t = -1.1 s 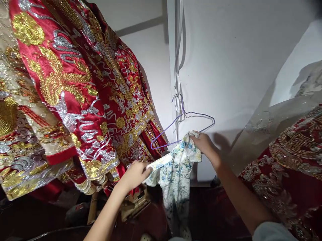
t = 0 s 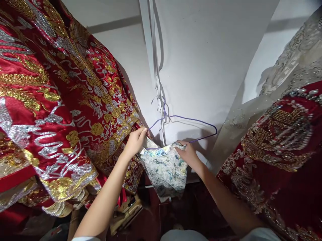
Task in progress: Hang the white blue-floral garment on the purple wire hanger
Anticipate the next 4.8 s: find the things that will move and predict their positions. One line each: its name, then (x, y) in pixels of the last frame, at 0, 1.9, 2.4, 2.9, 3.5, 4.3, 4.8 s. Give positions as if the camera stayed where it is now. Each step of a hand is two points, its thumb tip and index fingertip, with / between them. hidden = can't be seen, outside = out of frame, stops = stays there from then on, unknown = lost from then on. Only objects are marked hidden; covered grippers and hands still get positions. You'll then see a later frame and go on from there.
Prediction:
white blue-floral garment: (165, 169) (165, 178) (159, 170) (154, 160) (156, 157) (164, 154) (154, 148)
purple wire hanger: (176, 127) hidden hidden (152, 123) stops
right hand: (175, 146)/(173, 145) (188, 202)/(181, 167) (180, 187)/(174, 178) (165, 173)/(170, 181) (159, 177)/(163, 184) (160, 129)/(162, 136) (158, 149)/(163, 154)

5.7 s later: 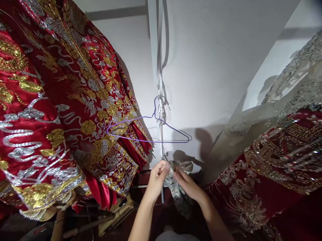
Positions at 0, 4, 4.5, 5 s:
white blue-floral garment: (180, 184) (159, 170) (152, 158) (152, 162)
left hand: (170, 166)/(170, 171) (149, 174)/(148, 165) (152, 172)/(153, 165) (145, 170)/(144, 166)
right hand: (173, 175)/(171, 177) (205, 143)/(200, 145) (160, 174)/(164, 185) (159, 176)/(164, 187)

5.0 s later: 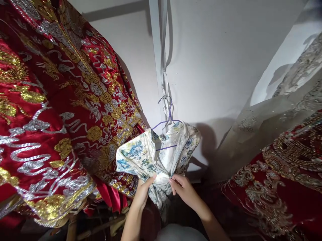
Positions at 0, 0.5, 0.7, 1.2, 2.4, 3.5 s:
white blue-floral garment: (160, 164) (174, 154) (177, 152) (169, 157) (179, 159) (175, 185)
left hand: (154, 173)/(152, 168) (173, 183)/(175, 186) (176, 177)/(174, 174) (173, 183)/(171, 190) unknown
right hand: (169, 179)/(175, 190) (173, 179)/(176, 189) (175, 164)/(175, 171) (177, 135)/(174, 142) (185, 177)/(189, 187) unknown

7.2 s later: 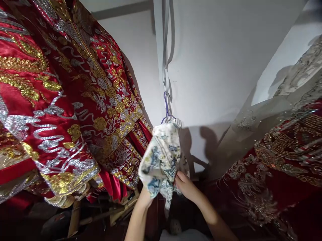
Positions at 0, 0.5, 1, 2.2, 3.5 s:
white blue-floral garment: (164, 162) (162, 154) (165, 152) (171, 152) (174, 189)
left hand: (162, 178)/(160, 179) (144, 170)/(140, 166) (170, 177)/(169, 183) (141, 150)/(141, 152) (162, 186)/(151, 190)
right hand: (172, 172)/(173, 181) (171, 179)/(174, 188) (168, 140)/(165, 146) (175, 165)/(176, 172) (187, 177)/(187, 178)

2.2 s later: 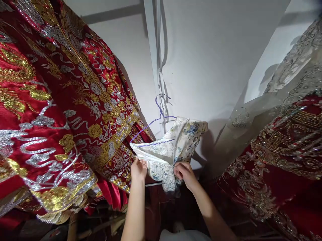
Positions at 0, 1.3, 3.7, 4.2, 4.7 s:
white blue-floral garment: (170, 154) (175, 192) (164, 198) (167, 201) (167, 171)
purple wire hanger: (161, 127) (161, 127) (125, 161) (161, 182) (170, 123)
left hand: (140, 154)/(139, 156) (163, 190)/(152, 195) (126, 128)/(138, 138) (172, 148)/(174, 148) unknown
right hand: (175, 167)/(177, 175) (188, 180)/(188, 181) (190, 168)/(177, 168) (204, 150)/(199, 151) (221, 132)/(215, 133)

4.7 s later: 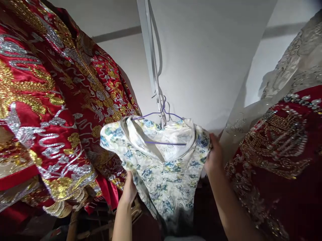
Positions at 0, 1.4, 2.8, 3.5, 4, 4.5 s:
white blue-floral garment: (161, 171) (170, 154) (158, 151) (171, 156) (172, 184) (174, 177)
right hand: (211, 135)/(207, 136) (165, 166)/(165, 176) (160, 133)/(160, 140) (173, 156)/(176, 163) (169, 163)/(166, 170) (177, 142)/(173, 140)

